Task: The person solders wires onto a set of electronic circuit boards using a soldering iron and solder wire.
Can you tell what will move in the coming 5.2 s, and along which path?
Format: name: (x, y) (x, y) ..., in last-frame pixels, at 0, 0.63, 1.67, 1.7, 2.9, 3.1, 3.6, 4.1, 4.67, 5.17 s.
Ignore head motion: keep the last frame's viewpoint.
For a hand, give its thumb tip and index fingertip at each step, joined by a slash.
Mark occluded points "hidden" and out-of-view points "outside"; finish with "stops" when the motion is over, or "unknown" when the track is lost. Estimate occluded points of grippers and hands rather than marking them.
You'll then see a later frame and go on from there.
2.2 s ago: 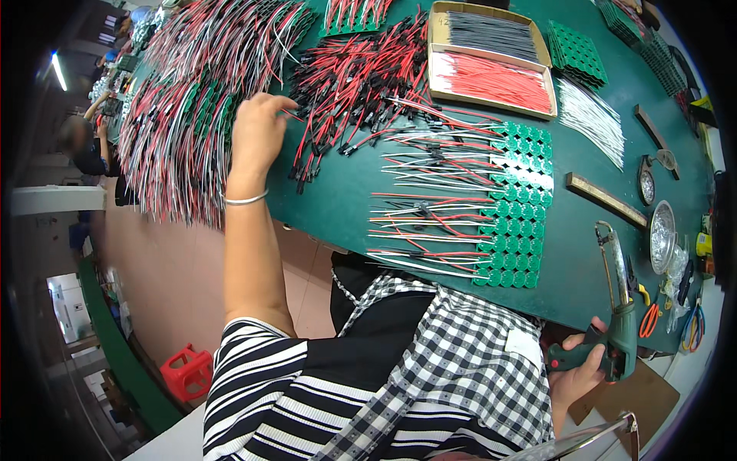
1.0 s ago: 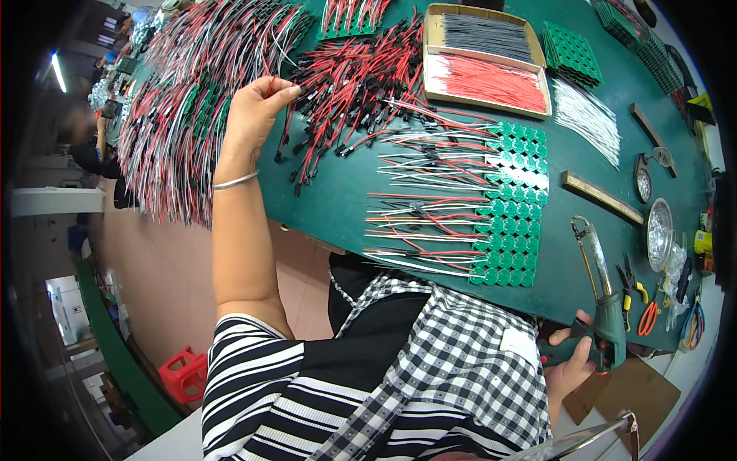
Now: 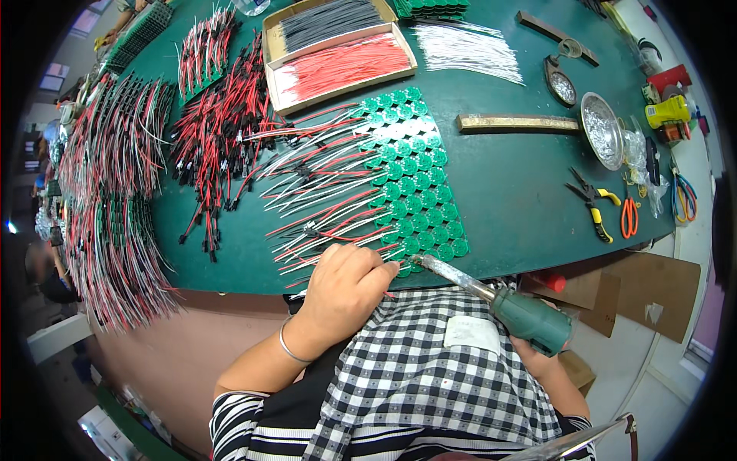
green soldering gun: (501, 302) (491, 302) (493, 300) (493, 300) (519, 296) (512, 301) (508, 303) (499, 303) (510, 302) (500, 302)
red and black connector wire: (389, 290) (388, 289) (397, 280) (397, 280) (392, 267) (397, 269) hidden hidden hidden hidden
left hand: (381, 279)/(394, 268) (381, 279)/(394, 268) (385, 270)/(390, 267) (386, 270)/(390, 268) (376, 266)/(391, 256) (386, 274)/(400, 267) (394, 272)/(406, 266) (397, 270)/(409, 263) (398, 265)/(403, 263) (398, 263)/(403, 262)

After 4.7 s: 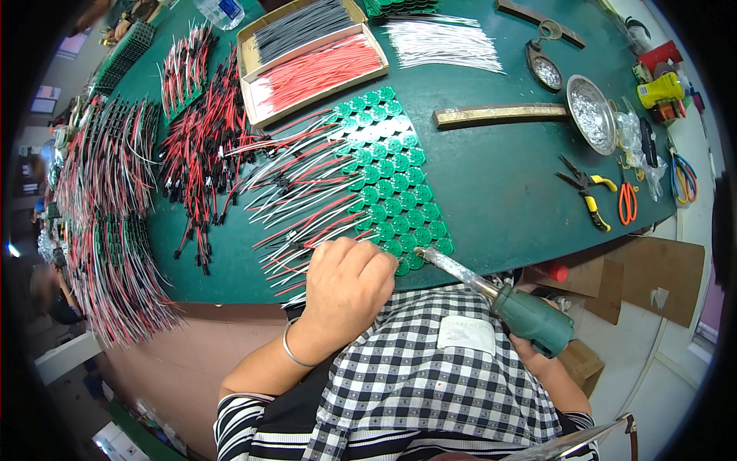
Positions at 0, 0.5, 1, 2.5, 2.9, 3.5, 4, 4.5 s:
green soldering gun: (503, 300) (494, 301) (537, 281) hidden (702, 152) (503, 128) (521, 136) (484, 152)
bunch of red wires: hidden hidden hidden (369, 58) (349, 55) (351, 212) (226, 135) (242, 153)
left hand: (384, 269)/(388, 267) (384, 267)/(388, 266) (387, 265)/(389, 265) (357, 54)/(357, 52) (345, 54)/(344, 51) (444, 256)/(440, 251) (287, 149)/(297, 142) (324, 137)/(331, 129)
right hand: (505, 332)/(504, 314) (501, 334)/(501, 313) (524, 322)/(524, 294) unknown

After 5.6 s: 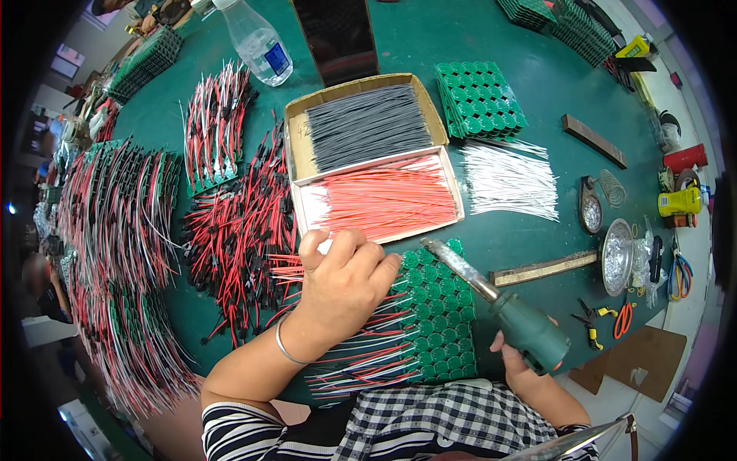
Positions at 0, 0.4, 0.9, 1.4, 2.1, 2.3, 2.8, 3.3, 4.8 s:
green soldering gun: (504, 304) (513, 313) (491, 322) (505, 320) (496, 337) (491, 335) (509, 335) (510, 346) (500, 355)
bunch of red wires: (296, 269) (292, 270) (298, 277) (300, 280) (303, 285) (304, 285) (306, 284) (311, 293) (335, 313)
left hand: (383, 268)/(392, 262) (383, 271)/(389, 265) (387, 286)/(395, 279) unknown
right hand: (490, 347)/(491, 330) (503, 352)/(500, 334) (488, 366)/(489, 343) (491, 363)/(493, 343) (493, 375)/(496, 350) (492, 373)/(494, 351) (497, 373)/(496, 356) (502, 379)/(504, 359) (493, 391)/(499, 371)

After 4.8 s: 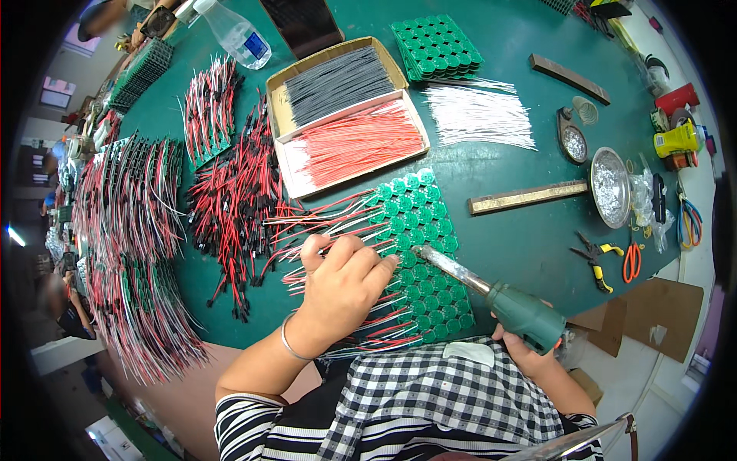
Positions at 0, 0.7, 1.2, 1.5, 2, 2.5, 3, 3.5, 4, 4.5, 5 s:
green soldering gun: (497, 296) (497, 296) (506, 299) (491, 306) (484, 308) (499, 297) (508, 279) (518, 266) (518, 248) (500, 302) (494, 305)
bunch of red wires: (320, 252) (327, 250) (323, 253) (328, 264) (327, 266) hidden hidden hidden hidden hidden hidden
green circuit board panel with wires: (438, 302) (438, 302) (438, 302) (438, 302) (438, 302) (438, 302) (443, 299) (440, 302) (441, 284) (448, 294) (448, 294)
left hand: (382, 270)/(389, 263) (386, 269)/(391, 262) (384, 272)/(390, 265) (385, 284)/(392, 277) (384, 285)/(389, 278) (384, 286)/(391, 277) (395, 286)/(404, 276) (392, 324)/(402, 317) (416, 325)/(425, 318) (390, 281)/(398, 271) (397, 277)/(401, 271)
right hand: (495, 337)/(498, 314) (491, 337)/(494, 315) (501, 339)/(500, 322) (495, 346)/(498, 325) (490, 343)/(492, 323) (494, 340)/(498, 314) (510, 322)/(509, 290) (525, 308)/(509, 283) (522, 294)/(507, 265) (498, 341)/(500, 322) (497, 340)/(501, 323)

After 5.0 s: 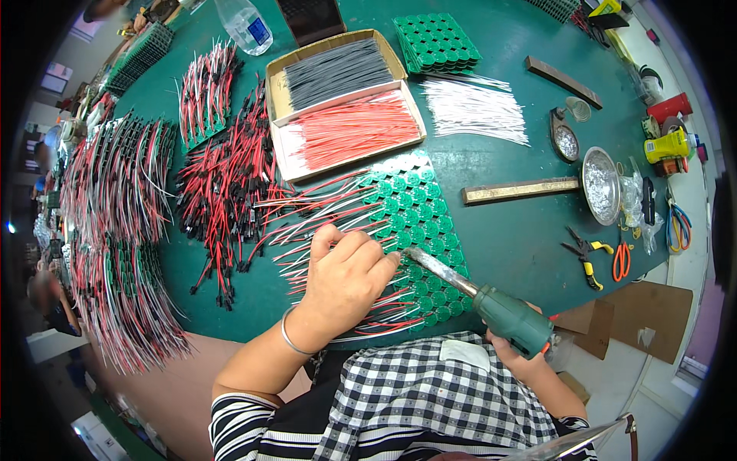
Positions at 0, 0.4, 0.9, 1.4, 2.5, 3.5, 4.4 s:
green soldering gun: (485, 300) (498, 298) (498, 295) (628, 256) (487, 317) (492, 329) (488, 328)
right hand: (488, 335)/(492, 317) (487, 342)/(489, 321) (492, 336)/(499, 309) (608, 293)/(618, 275) (480, 349)/(487, 324) (488, 354)/(491, 328) (484, 358)/(491, 325)

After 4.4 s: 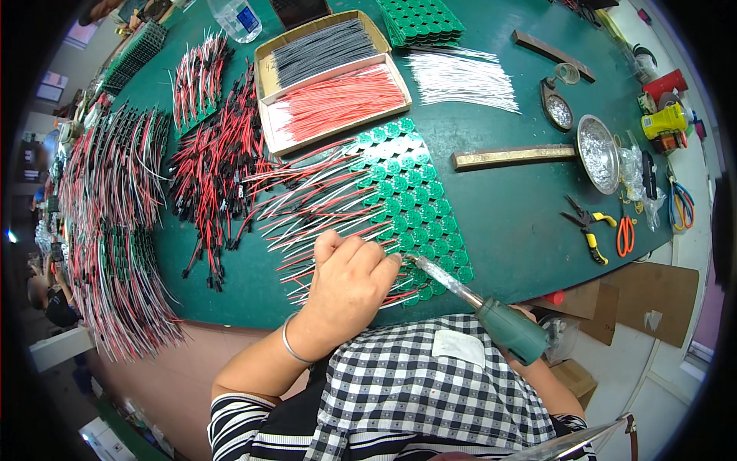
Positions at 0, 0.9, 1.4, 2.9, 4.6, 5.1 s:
green soldering gun: (488, 310) (515, 305) (505, 317) (551, 263) (547, 254) (546, 251)
left hand: (387, 269)/(392, 266) (384, 266)/(391, 260) (393, 278)/(398, 275) (376, 192)/(375, 179) (344, 71)/(341, 73) (342, 70)/(340, 71)
right hand: (485, 343)/(492, 306) (496, 338)/(496, 319) (501, 341)/(497, 319) (542, 301)/(537, 269) (540, 297)/(538, 261) (539, 295)/(538, 260)

